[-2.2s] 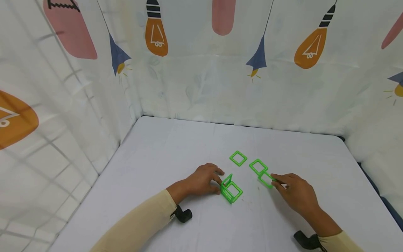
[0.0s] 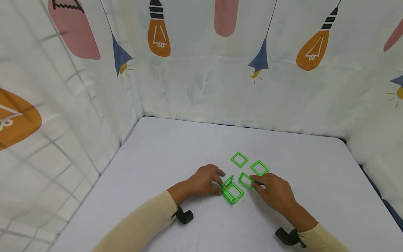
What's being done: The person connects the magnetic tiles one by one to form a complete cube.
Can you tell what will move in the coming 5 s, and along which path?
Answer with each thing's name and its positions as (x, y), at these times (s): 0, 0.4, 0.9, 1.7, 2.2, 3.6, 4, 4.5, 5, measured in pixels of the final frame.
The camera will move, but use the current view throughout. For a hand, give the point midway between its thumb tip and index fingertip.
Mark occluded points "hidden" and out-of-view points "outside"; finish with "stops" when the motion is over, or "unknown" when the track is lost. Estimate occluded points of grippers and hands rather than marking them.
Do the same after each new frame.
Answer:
green square magnetic tile: (246, 181) (243, 183) (240, 183) (238, 183) (238, 183) (236, 181) (234, 180) (231, 180) (229, 180)
right hand: (246, 184) (243, 184) (240, 186) (238, 186) (237, 187) (236, 190) (235, 188) (236, 185) (234, 184)

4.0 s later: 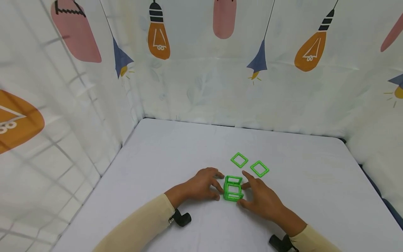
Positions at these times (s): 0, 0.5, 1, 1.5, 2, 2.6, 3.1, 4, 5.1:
left hand: (215, 198) (215, 189) (216, 191) stops
right hand: (235, 188) (236, 185) (234, 184) (237, 186) (254, 175) (262, 169) (261, 169) (257, 171) (257, 170)

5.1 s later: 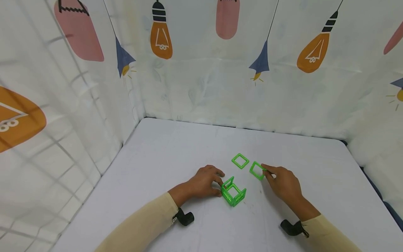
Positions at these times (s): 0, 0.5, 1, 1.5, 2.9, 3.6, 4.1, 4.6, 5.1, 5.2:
green square magnetic tile: (258, 171) (255, 173) (251, 177) (248, 178) (242, 183) stops
right hand: (259, 171) (256, 175) (252, 178) (249, 180) (242, 185) (241, 186) (241, 186) (241, 186) (241, 189) (241, 190)

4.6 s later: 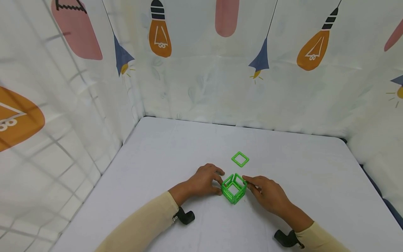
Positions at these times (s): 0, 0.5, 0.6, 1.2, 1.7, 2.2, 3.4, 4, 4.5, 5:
right hand: (240, 184) (241, 188) (241, 188) (240, 189) (240, 186) (238, 182) (235, 194) (236, 187) (246, 167) (241, 161)

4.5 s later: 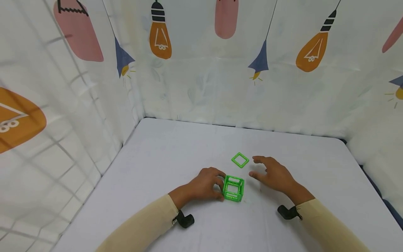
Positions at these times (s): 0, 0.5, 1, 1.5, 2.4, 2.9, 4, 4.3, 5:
green square magnetic tile: (240, 160) (240, 160) (240, 160) (240, 160) (243, 165) (246, 165) (241, 174) (238, 177) (236, 182)
left hand: (217, 200) (214, 195) (219, 191) stops
right hand: (246, 168) (241, 162) (238, 162) (237, 162) (242, 162) (244, 162) (239, 171) (237, 174) (234, 179)

